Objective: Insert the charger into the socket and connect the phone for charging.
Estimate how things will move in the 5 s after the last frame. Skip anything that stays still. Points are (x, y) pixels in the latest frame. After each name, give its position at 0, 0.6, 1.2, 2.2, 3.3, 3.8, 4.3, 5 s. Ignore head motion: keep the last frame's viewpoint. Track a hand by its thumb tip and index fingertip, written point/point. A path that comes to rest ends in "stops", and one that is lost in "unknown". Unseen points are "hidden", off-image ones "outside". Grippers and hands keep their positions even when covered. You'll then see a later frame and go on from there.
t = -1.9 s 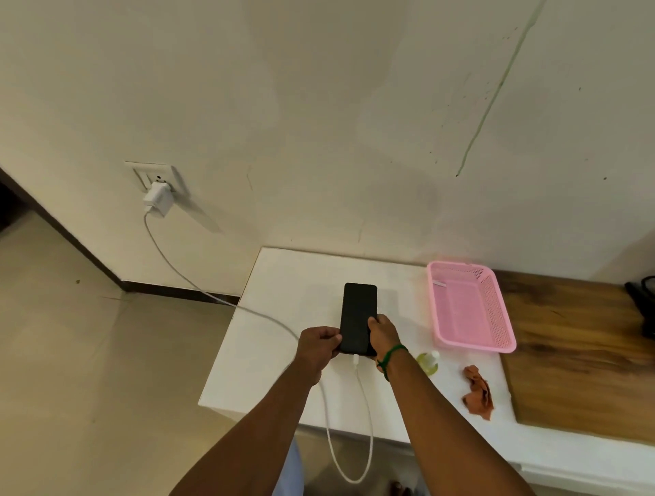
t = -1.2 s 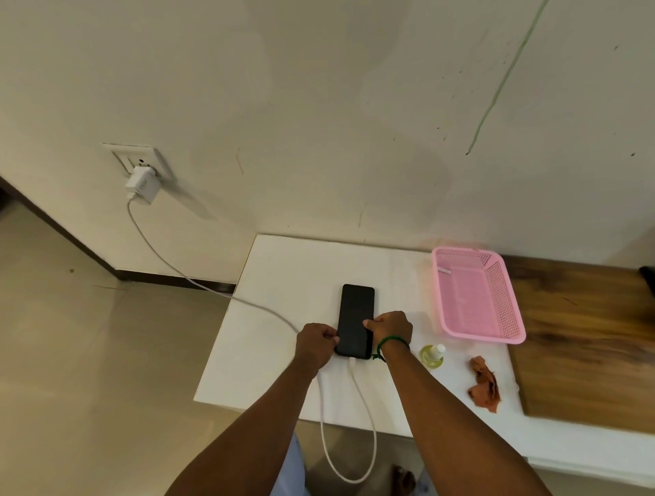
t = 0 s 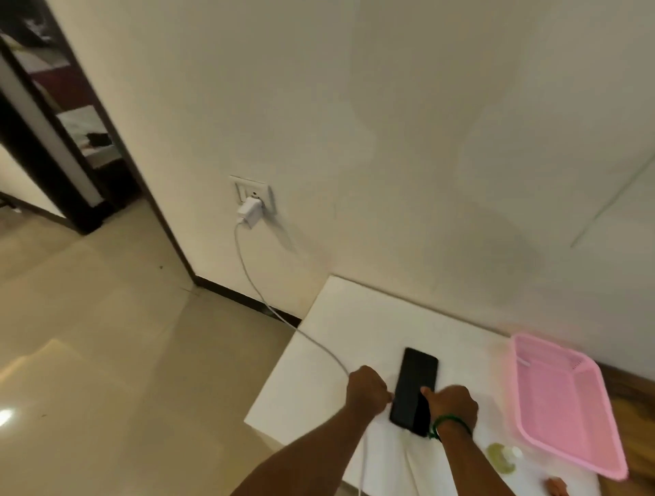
black smartphone: (414, 391) (415, 376) stops
white charging cable: (336, 358) (282, 318) (250, 300) (259, 298) (258, 318) (258, 317) (319, 355) (319, 355)
left hand: (395, 395)/(387, 398) (221, 235)/(226, 252) (238, 231)/(242, 234) (239, 231)/(240, 233) (242, 224)/(242, 228) (238, 217)/(242, 226) unknown
right hand: (420, 387)/(437, 404) (271, 314)/(273, 312) (241, 292)/(241, 297) (249, 289)/(249, 295) (260, 293)/(259, 302) (269, 292)/(267, 300) unknown

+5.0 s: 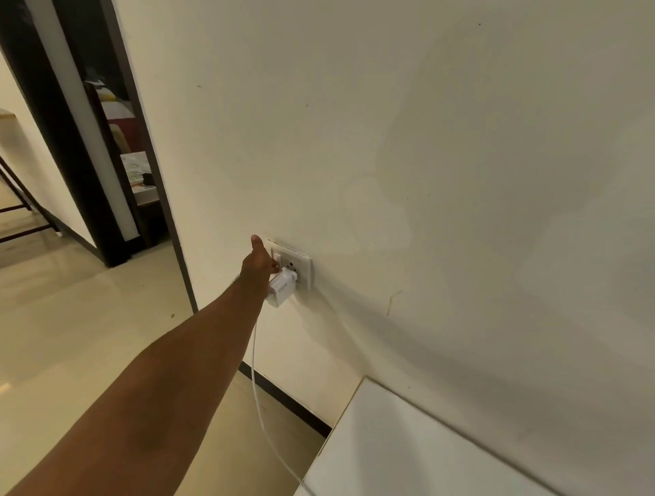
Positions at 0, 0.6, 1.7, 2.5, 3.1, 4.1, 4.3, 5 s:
white charging cable: (266, 435) (266, 435) (266, 435) (266, 435) outside outside outside outside

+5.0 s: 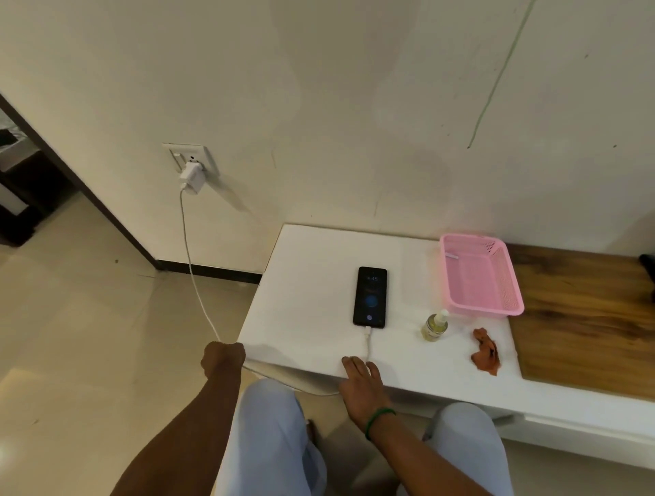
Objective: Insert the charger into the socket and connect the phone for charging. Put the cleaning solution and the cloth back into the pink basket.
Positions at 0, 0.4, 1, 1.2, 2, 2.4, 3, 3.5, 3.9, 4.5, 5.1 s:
white charging cable: (216, 334) (225, 346) (224, 338) (219, 323) (250, 333) stops
left hand: (240, 356)/(236, 361) (239, 369)/(243, 363) (238, 359)/(244, 358) (246, 330)/(232, 331) (422, 337)/(415, 301) (446, 346)/(425, 303) (449, 339)/(441, 318) (451, 340)/(440, 326) (451, 338)/(441, 327) stops
right hand: (358, 415)/(352, 410) (353, 390)/(350, 391) (354, 391)/(345, 379) (348, 392)/(343, 365) (546, 358)/(543, 356) (513, 359)/(513, 342) (510, 347)/(509, 333) (453, 313)/(455, 302) (445, 317)/(445, 307) (443, 321)/(444, 312) (441, 332)/(445, 322)

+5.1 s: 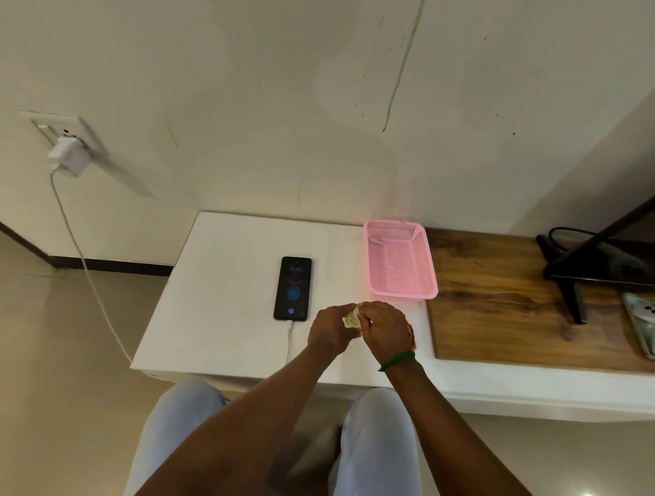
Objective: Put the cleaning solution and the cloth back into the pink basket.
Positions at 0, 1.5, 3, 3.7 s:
small bottle of cleaning solution: (352, 319) (385, 238) stops
orange cloth: (411, 333) (401, 321) (402, 237) (397, 247)
left hand: (366, 323)/(359, 312) (393, 248)/(382, 233) (378, 251)/(372, 240) (359, 259)/(360, 244)
right hand: (357, 323)/(363, 312) (385, 338)/(394, 319) (409, 238)/(405, 238) (398, 251)/(393, 256)

